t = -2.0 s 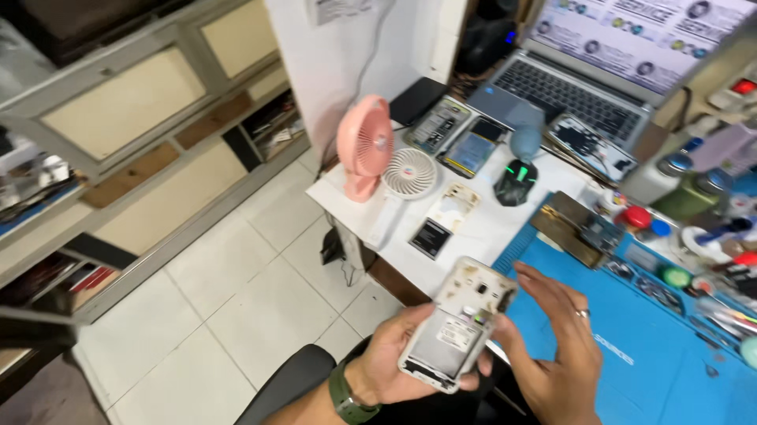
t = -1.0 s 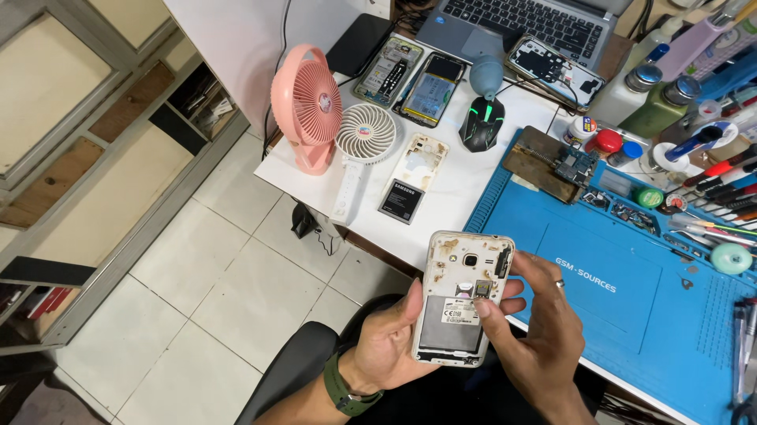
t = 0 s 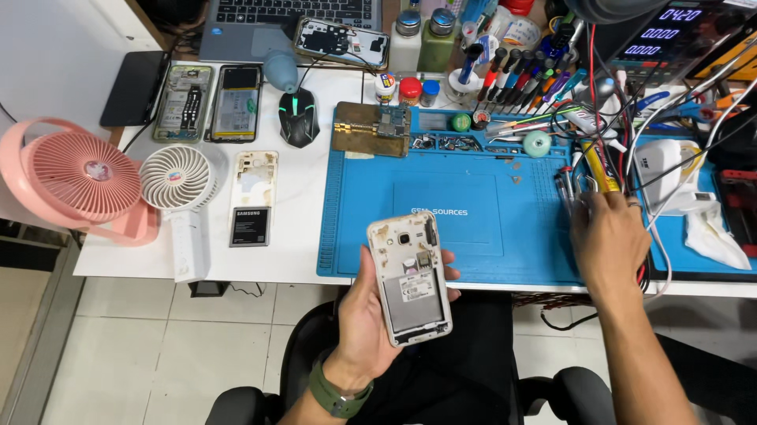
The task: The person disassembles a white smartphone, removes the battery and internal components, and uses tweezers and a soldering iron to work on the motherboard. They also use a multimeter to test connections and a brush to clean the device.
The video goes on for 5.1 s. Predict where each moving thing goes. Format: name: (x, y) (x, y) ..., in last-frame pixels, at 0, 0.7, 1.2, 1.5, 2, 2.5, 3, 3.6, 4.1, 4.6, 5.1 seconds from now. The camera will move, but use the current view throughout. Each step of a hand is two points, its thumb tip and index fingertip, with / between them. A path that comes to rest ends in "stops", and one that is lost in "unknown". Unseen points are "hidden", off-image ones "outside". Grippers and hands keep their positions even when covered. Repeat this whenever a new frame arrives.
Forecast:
white smartphone body: (409, 279) (425, 306) (423, 302) (425, 302) (422, 296) (423, 292) (414, 285) (414, 266) (416, 229) stops
curved tweezers: hidden hidden hidden hidden hidden (475, 291) (447, 300) (440, 274) (448, 232) (436, 234) (434, 236)
left hand: (364, 254)/(431, 238) (374, 284)/(451, 267) (377, 281)/(449, 263) (376, 279)/(449, 260) (428, 287)/(436, 257) (429, 291)/(423, 256) (419, 283)/(417, 254) (427, 262)/(420, 243) (422, 234)/(390, 200) (413, 238)/(416, 235) (421, 243)/(413, 241)
right hand: (580, 212)/(588, 202) (609, 196)/(614, 198) (600, 195)/(612, 193) (594, 201)/(612, 209) (547, 259)/(557, 246) (460, 297)/(460, 274) (447, 301)/(432, 273) (428, 280)/(428, 266) (438, 237)/(437, 211) (432, 244)/(422, 226) (431, 245)/(425, 229)

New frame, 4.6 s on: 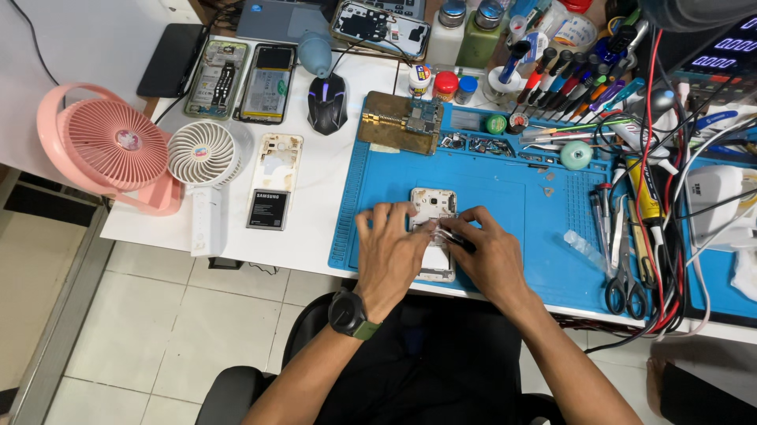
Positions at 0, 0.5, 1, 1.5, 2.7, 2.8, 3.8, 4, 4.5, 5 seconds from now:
curved tweezers: (455, 237) (453, 239) (457, 232) (461, 231) (340, 185) (351, 182) (519, 225) stops
stained white phone back cover: (277, 165) (277, 165) (277, 165) (275, 158) (313, 177) (317, 182) (326, 182) (328, 181) (327, 182) (313, 184)
black Samsung battery: (267, 210) (267, 210) (267, 210) (267, 210) hidden hidden (293, 220) (295, 220) (293, 221) (281, 222)
white SIM card: hidden hidden (323, 209) (278, 166) (312, 177) stops
left hand: (432, 242)/(435, 239) (439, 249)/(431, 246) (343, 213)/(340, 214) (273, 186)/(270, 169) (305, 196)/(305, 202) (302, 200)/(301, 203) (309, 222)/(294, 194) (307, 221)/(295, 197) stops
right hand: (451, 249)/(443, 230) (449, 250)/(445, 233) (447, 246)/(445, 231) (453, 239)/(450, 227) (336, 199)/(331, 192) (344, 196)/(339, 185) outside outside (751, 254)/(752, 259) unknown

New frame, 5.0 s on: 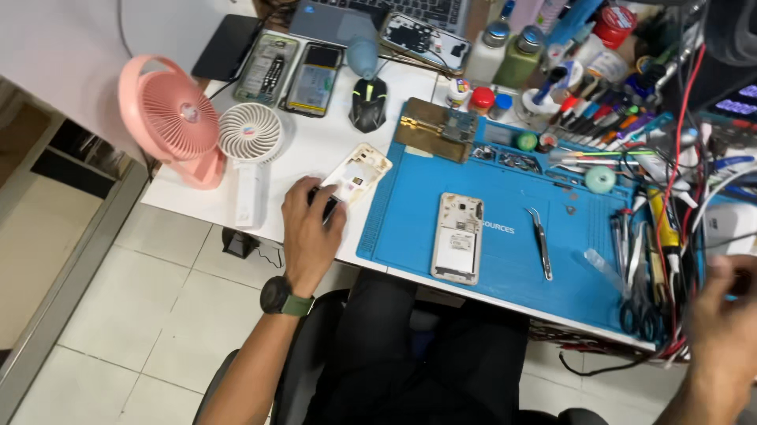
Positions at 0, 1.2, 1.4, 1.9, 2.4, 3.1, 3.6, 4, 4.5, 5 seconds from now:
white smartphone body: (457, 238) (457, 238) (457, 238) (457, 238) (457, 238) (457, 238) (457, 238) (457, 238) (471, 243) (478, 254)
curved tweezers: (541, 243) (541, 243) (541, 243) (541, 243) (541, 243) (541, 243) (541, 243) (545, 234) (544, 230) (498, 258)
stained white phone back cover: (356, 176) (346, 187) (347, 188) (341, 182) (345, 177) (352, 174) (357, 173) (364, 178) stops
left hand: (341, 210)/(337, 191) (335, 204)/(339, 187) (345, 203)/(345, 186) (354, 205)/(353, 191) (356, 206)/(356, 192) (350, 208)/(352, 197) (353, 211)/(354, 197) (423, 241)/(418, 214) (490, 268)/(462, 213) (465, 246)/(469, 234)

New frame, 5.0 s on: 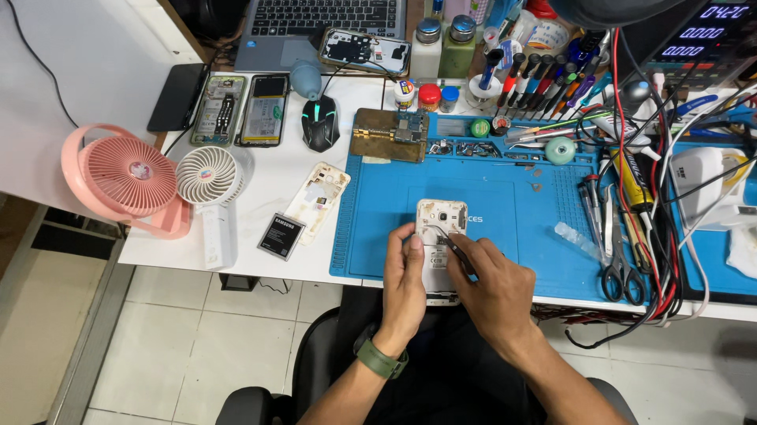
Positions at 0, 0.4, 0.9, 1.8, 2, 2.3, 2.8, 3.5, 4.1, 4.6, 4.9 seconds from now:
white smartphone body: (440, 248) (439, 247) (436, 250) (436, 252) (435, 250) (434, 250) (439, 250) (441, 251) (439, 249) (451, 252) (518, 321)
curved tweezers: (455, 249) (454, 249) (463, 245) (453, 237) (467, 245) (459, 251) (458, 251) (464, 250) (493, 224) stops
left hand: (416, 245)/(422, 231) (419, 246)/(425, 232) (419, 237)/(423, 240) (427, 239)/(422, 228) (427, 239)/(419, 224) (428, 240)/(417, 223) (430, 240)/(420, 223) (431, 241)/(418, 225) (413, 235)/(418, 221) stops
right hand: (455, 254)/(453, 245) (459, 256)/(451, 245) (451, 250)/(450, 240) (446, 248)/(446, 237) (454, 249)/(454, 236) (449, 254)/(446, 244) (452, 251)/(449, 244) (453, 252)/(452, 244) (486, 230)/(487, 221) (460, 258)/(465, 235) (530, 325)/(551, 294)

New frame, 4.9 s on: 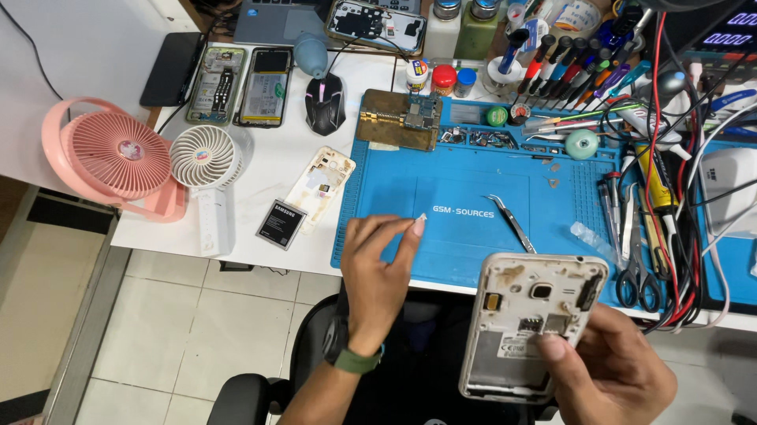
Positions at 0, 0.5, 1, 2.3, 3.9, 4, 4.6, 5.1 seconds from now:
white smartphone body: (530, 327) (507, 325) (518, 331) (207, 316) (362, 382) (338, 343) (380, 316) (395, 312)
small white plastic piece: (421, 218) (400, 198) stops
left hand: (421, 233)/(422, 233) (433, 264)/(446, 234) (471, 320)/(461, 291) (215, 350)/(210, 343) (253, 417)/outside (277, 378)/(269, 355) (336, 306)/(381, 273) (357, 299)/(401, 276)
right hand: (547, 337)/(572, 305) (528, 333)/(538, 298) (527, 339)/(547, 308) (263, 343)/(257, 330) (274, 394)/(320, 390) (373, 342)/(381, 318) (517, 269)/(516, 253) (696, 239)/(693, 229)

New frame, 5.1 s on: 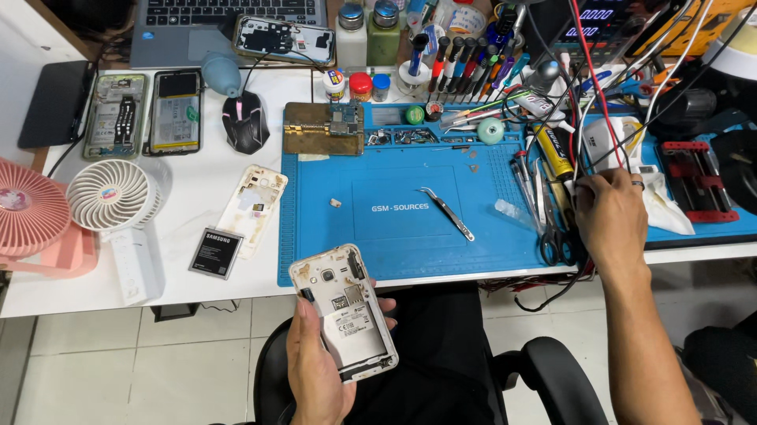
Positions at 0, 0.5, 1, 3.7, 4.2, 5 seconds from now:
white smartphone body: (344, 313) (363, 299) (341, 204) (394, 279) (390, 281) (481, 233)
left hand: (303, 308)/(344, 276) (318, 291)/(366, 257) (280, 202)/(354, 153) (379, 267)/(368, 251) (373, 270)/(366, 252) (461, 210)/(476, 206)
right hand: (586, 195)/(583, 188) (559, 224)/(566, 211) (528, 214)/(530, 214) unknown

